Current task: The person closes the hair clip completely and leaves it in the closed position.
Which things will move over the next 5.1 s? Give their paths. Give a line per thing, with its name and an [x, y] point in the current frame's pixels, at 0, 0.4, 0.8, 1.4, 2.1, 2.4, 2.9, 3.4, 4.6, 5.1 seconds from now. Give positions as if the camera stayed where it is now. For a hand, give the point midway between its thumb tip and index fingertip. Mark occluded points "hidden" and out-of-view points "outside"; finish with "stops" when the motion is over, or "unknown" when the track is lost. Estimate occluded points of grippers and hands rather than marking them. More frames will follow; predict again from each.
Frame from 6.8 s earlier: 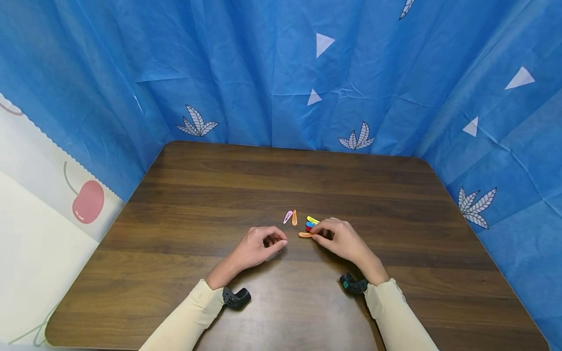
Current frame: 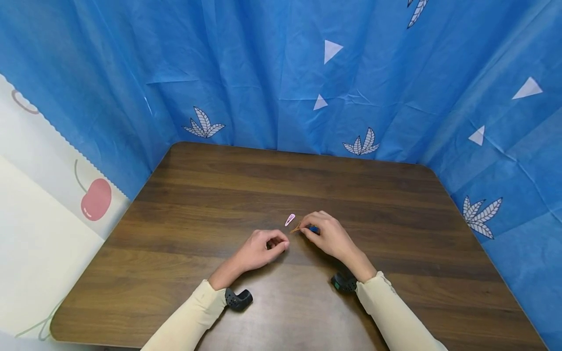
orange snap hair clip: [296, 230] [296, 232] [296, 235] [296, 236] [295, 237] [296, 238] [299, 255] [299, 257] [296, 246] [296, 245]
right hand: [300, 232] [302, 235] [301, 238] [300, 240] [300, 242] [300, 238] [299, 245] stops

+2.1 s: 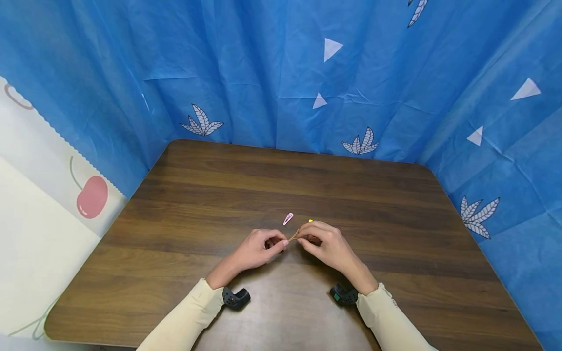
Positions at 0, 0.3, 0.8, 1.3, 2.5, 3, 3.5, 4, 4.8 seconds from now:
orange snap hair clip: [293, 236] [294, 238] [297, 254] [297, 256] [295, 245] stops

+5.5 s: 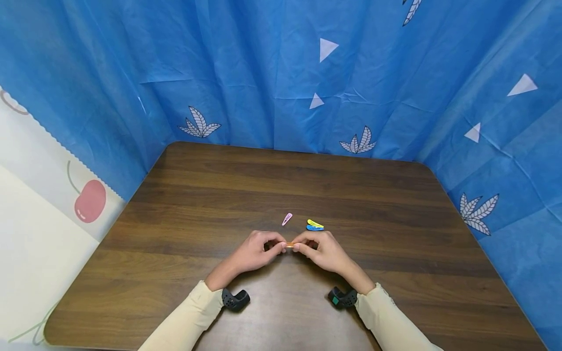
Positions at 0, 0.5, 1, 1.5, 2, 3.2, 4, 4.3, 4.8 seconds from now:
right hand: [292, 249] [293, 250] [293, 250] [293, 250] [291, 249] [294, 247] [296, 245] [297, 247] [304, 248]

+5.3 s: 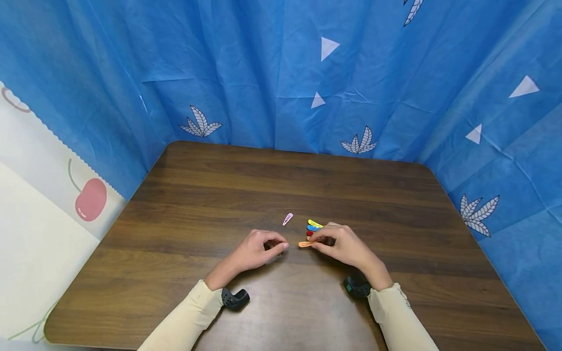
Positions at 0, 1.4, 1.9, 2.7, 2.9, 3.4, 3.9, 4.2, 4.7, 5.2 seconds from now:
right hand: [311, 247] [319, 249] [318, 249] [317, 249] [317, 248] [315, 246] [309, 236] [306, 230] [295, 224] [290, 226]

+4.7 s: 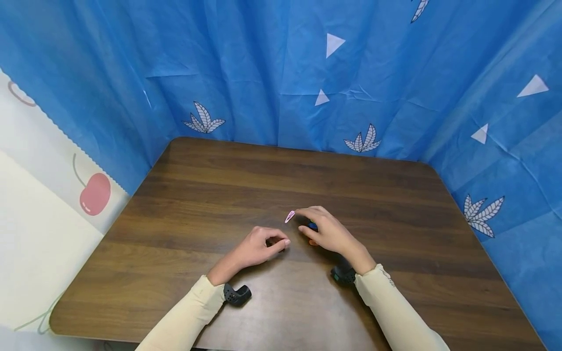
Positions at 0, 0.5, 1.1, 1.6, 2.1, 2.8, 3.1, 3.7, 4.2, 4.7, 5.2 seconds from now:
pink snap hair clip: [289, 216] [288, 218] [288, 227] [290, 237] [291, 238] stops
right hand: [297, 222] [292, 224] [291, 230] [292, 238] [294, 240] [297, 241] [297, 243] [294, 244] stops

